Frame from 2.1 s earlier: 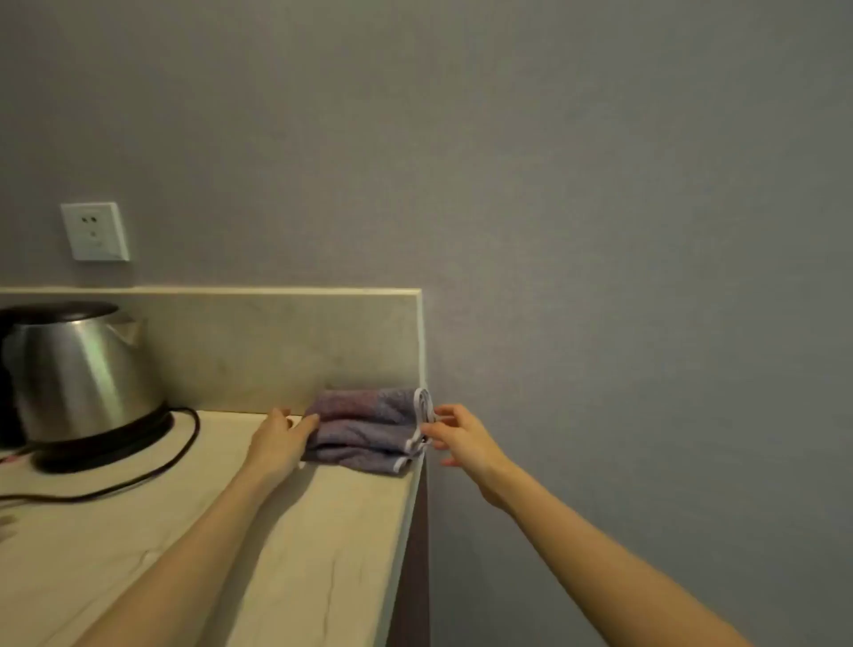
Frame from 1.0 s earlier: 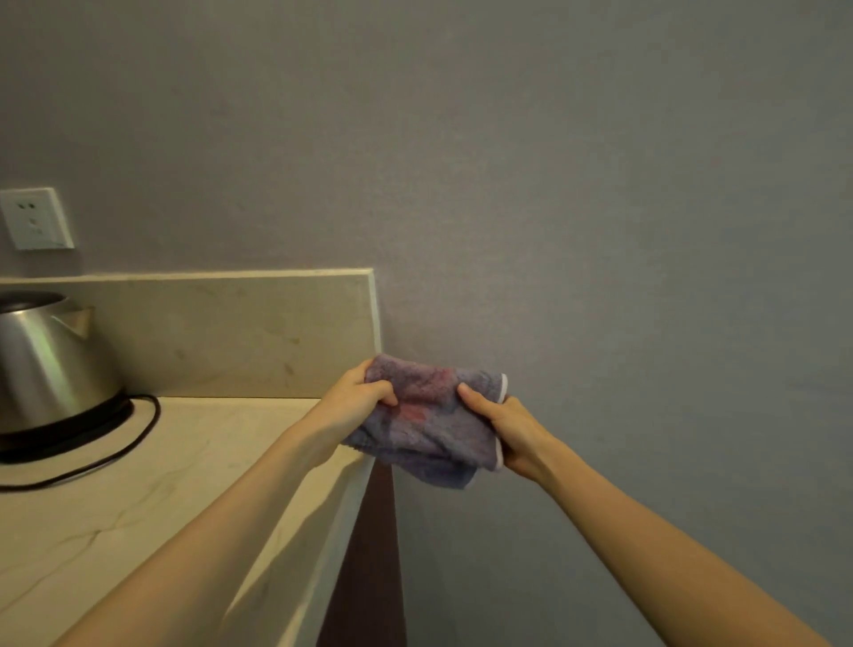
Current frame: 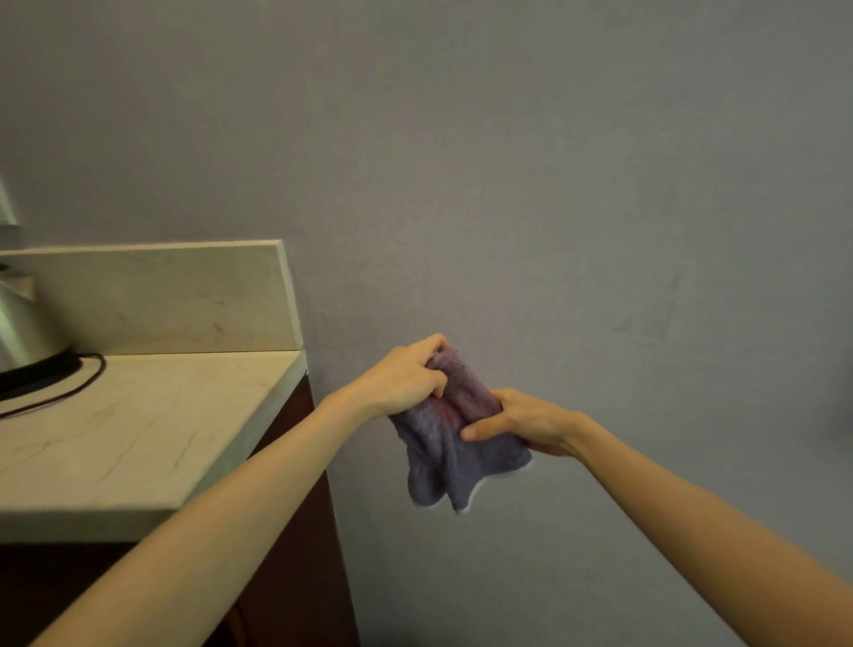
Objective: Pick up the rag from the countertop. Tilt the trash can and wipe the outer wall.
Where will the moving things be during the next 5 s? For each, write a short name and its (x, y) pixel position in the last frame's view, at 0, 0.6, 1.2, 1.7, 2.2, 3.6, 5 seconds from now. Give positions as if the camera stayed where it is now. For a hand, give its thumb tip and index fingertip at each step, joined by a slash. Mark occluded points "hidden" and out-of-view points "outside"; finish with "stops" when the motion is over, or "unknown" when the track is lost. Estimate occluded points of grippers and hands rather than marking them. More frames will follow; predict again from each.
purple rag with white trim: (456, 430) (440, 482) (446, 549) (464, 618) outside outside outside
left hand: (440, 385)/(450, 368) (420, 455)/(410, 455) (426, 533)/(423, 512) (450, 604)/(447, 591) outside outside outside
right hand: (459, 441)/(447, 422) (437, 481)/(435, 463) (443, 545)/(446, 527) (462, 613)/(464, 594) outside outside outside

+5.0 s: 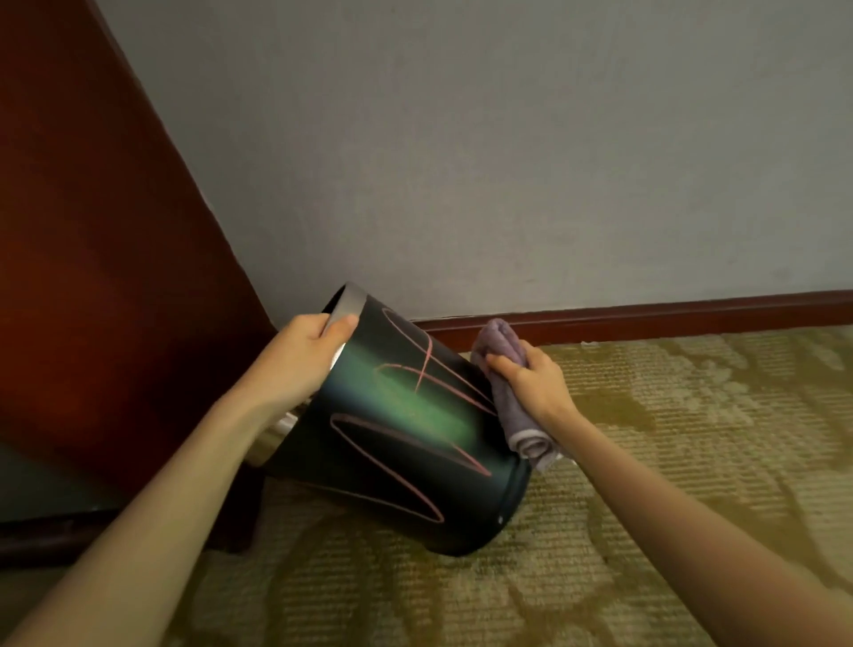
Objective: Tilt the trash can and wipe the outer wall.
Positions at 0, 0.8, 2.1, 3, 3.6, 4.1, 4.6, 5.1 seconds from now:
purple rag with white trim: (513, 392) (492, 439) (488, 411) (468, 416) (483, 371) (475, 367) (455, 395) (444, 341)
black trash can with silver rim: (395, 424) (377, 417) (380, 414) (381, 412) (406, 420) (401, 420) stops
left hand: (353, 308)/(347, 346) (339, 301)/(337, 345) (347, 306)/(353, 337) (348, 299)/(335, 342) (376, 321)/(352, 356) (368, 314)/(349, 353) (359, 309)/(347, 345) (360, 318)/(347, 356)
right hand: (487, 356)/(495, 356) (457, 404)/(492, 377) (463, 363)/(471, 359) (433, 372)/(465, 340) (456, 327)/(471, 333) (452, 323)/(463, 329) (420, 349)/(441, 336) (411, 298)/(432, 308)

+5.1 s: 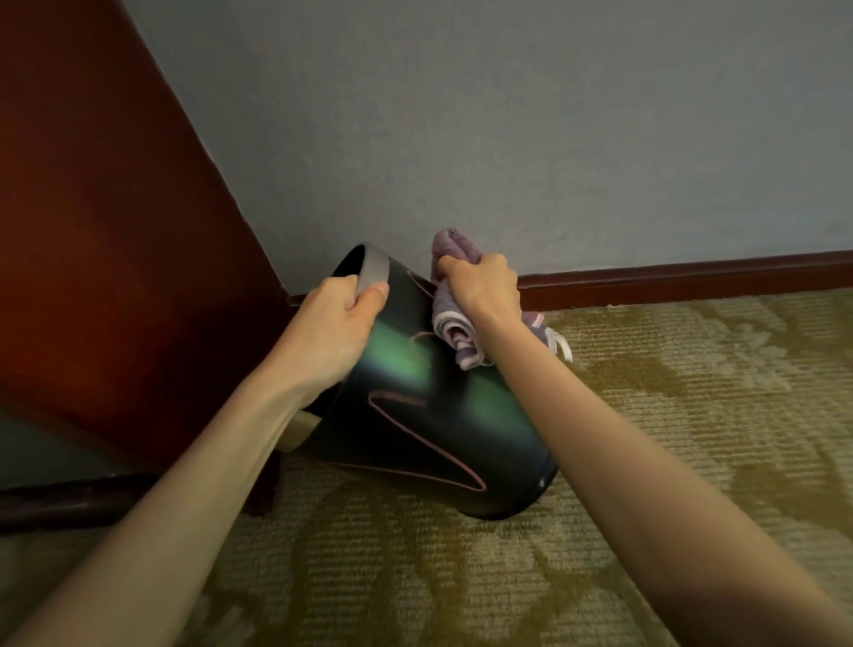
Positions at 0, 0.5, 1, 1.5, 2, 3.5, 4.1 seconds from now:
purple rag with white trim: (471, 302) (471, 359) (474, 309) (461, 308) (450, 319) (476, 289) (497, 353)
black trash can with silver rim: (417, 387) (426, 386) (429, 387) (423, 385) (424, 386) (430, 382) (398, 379)
left hand: (383, 275)/(369, 317) (390, 265)/(376, 303) (396, 273)/(380, 308) (382, 265)/(379, 304) (379, 264)/(384, 306) (384, 259)/(390, 300) (339, 254)/(351, 294)
right hand: (436, 255)/(456, 267) (429, 311)/(466, 285) (441, 257)/(453, 269) (433, 256)/(447, 268) (419, 263)/(433, 269) (444, 247)/(455, 257) (460, 318)/(471, 309)

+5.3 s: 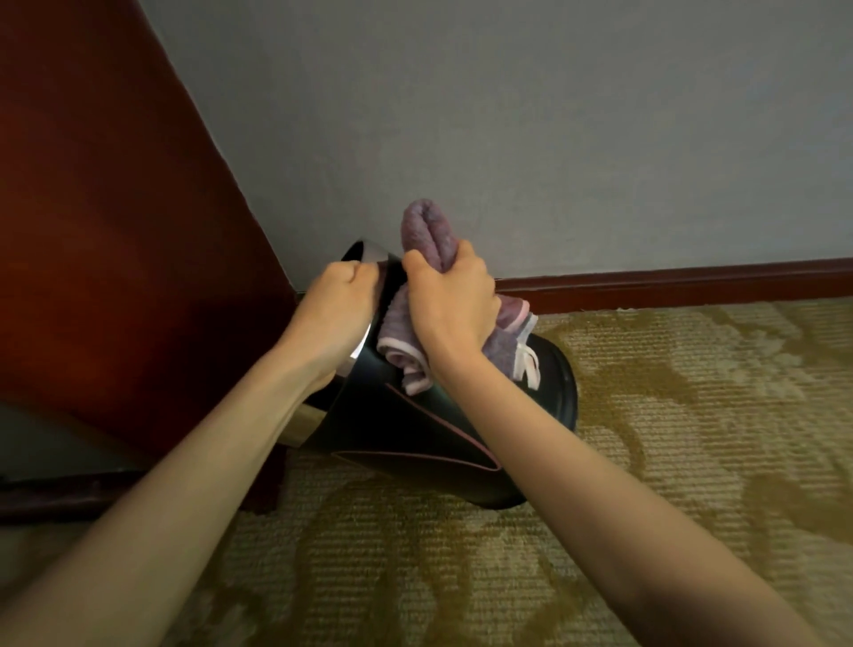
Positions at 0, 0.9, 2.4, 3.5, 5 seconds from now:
purple rag with white trim: (445, 304) (536, 346) (558, 344) (764, 400) (712, 426)
black trash can with silver rim: (426, 379) (417, 378) (389, 391) (614, 437) (578, 405)
left hand: (369, 259)/(383, 293) (348, 252)/(345, 297) (373, 273)/(333, 317) (593, 284)/(569, 325) (528, 271)/(511, 320)
right hand: (412, 245)/(429, 247) (514, 312)/(529, 312) (550, 312)/(545, 315) (753, 356)/(745, 350) (677, 371)/(706, 351)

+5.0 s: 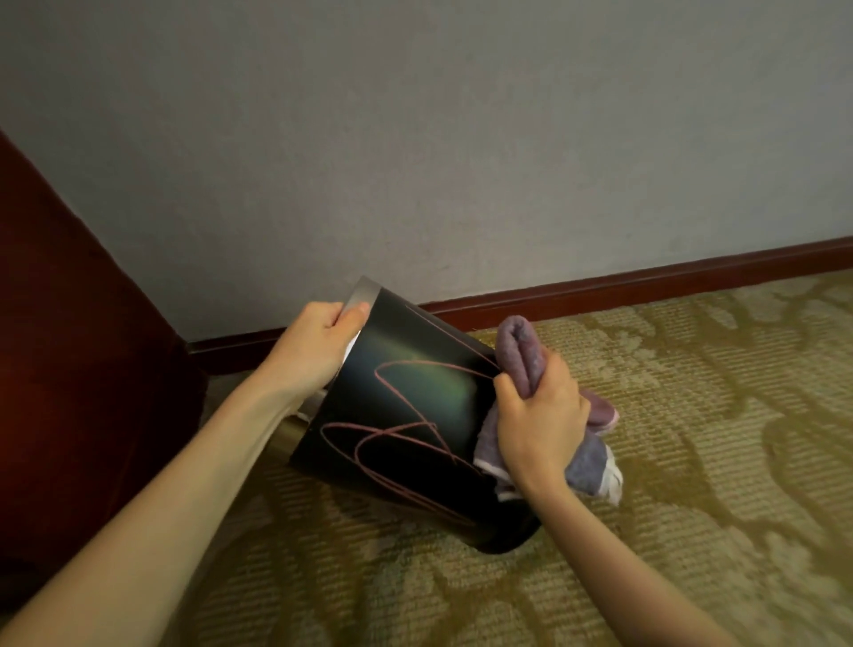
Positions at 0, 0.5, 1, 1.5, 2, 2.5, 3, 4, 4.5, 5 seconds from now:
purple rag with white trim: (536, 419) (530, 364) (525, 381) (531, 389) (496, 349) (462, 396) (451, 332) (462, 351) (441, 310) (453, 325)
black trash can with silver rim: (418, 416) (431, 428) (430, 422) (447, 421) (438, 430) (428, 424) (425, 431) (444, 421) (432, 424) (448, 422)
left hand: (362, 300)/(351, 346) (368, 326)/(379, 353) (372, 310)/(353, 355) (407, 311)/(379, 351) (371, 327)/(367, 367) (356, 322)/(345, 367) (362, 340)/(364, 370) (382, 313)/(381, 359) (380, 320)/(375, 366) (397, 307)/(404, 353)
right hand: (503, 374)/(528, 354) (492, 331)/(515, 334) (500, 335)/(507, 337) (505, 339)/(516, 352) (467, 310)/(484, 311) (419, 353)/(443, 334) (408, 298)/(436, 301) (435, 299)/(444, 306) (396, 285)/(417, 290) (419, 277)/(426, 288)

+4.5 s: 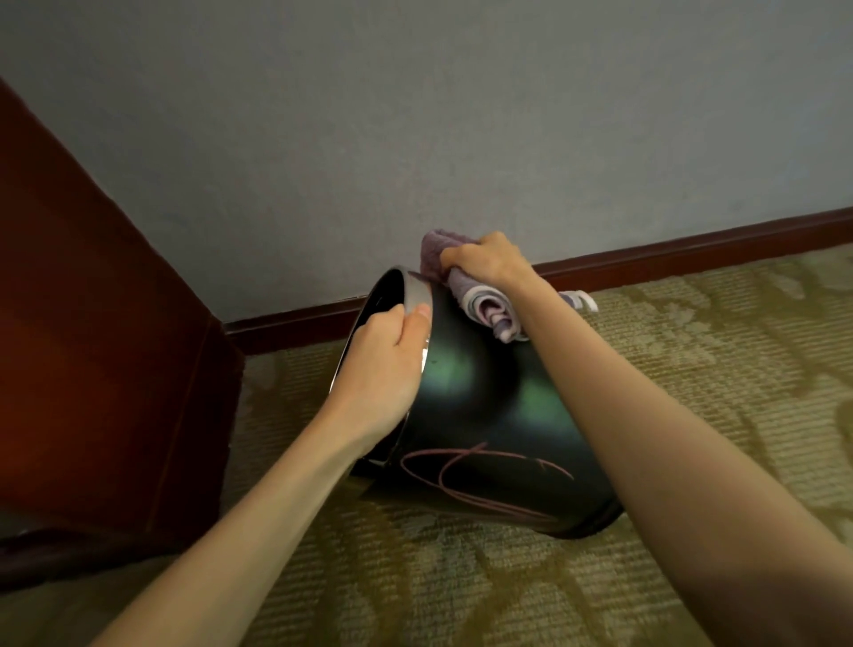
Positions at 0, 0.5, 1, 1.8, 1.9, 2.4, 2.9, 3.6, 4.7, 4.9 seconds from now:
purple rag with white trim: (481, 284) (499, 299) (501, 315) (501, 344) (506, 342) (547, 317) (536, 361) (575, 344) (599, 353) (606, 364)
black trash can with silver rim: (480, 406) (498, 403) (508, 399) (491, 404) (490, 405) (498, 406) (478, 402) (488, 411) (493, 414) (485, 411)
left hand: (422, 295)/(417, 344) (439, 281)/(448, 330) (434, 279)/(445, 324) (407, 290)/(418, 333) (411, 292)/(420, 335) (439, 294)/(436, 338) (399, 294)/(404, 330) (412, 295)/(414, 332) (422, 296)/(417, 335) (411, 290)/(407, 333)
right hand: (434, 258)/(455, 263) (463, 247)/(469, 259) (462, 251)/(474, 266) (454, 295)/(473, 296) (460, 289)/(476, 290) (522, 274)/(529, 284) (496, 310)/(510, 309) (545, 300)/(548, 305) (577, 320)/(581, 327) (583, 324)/(588, 329)

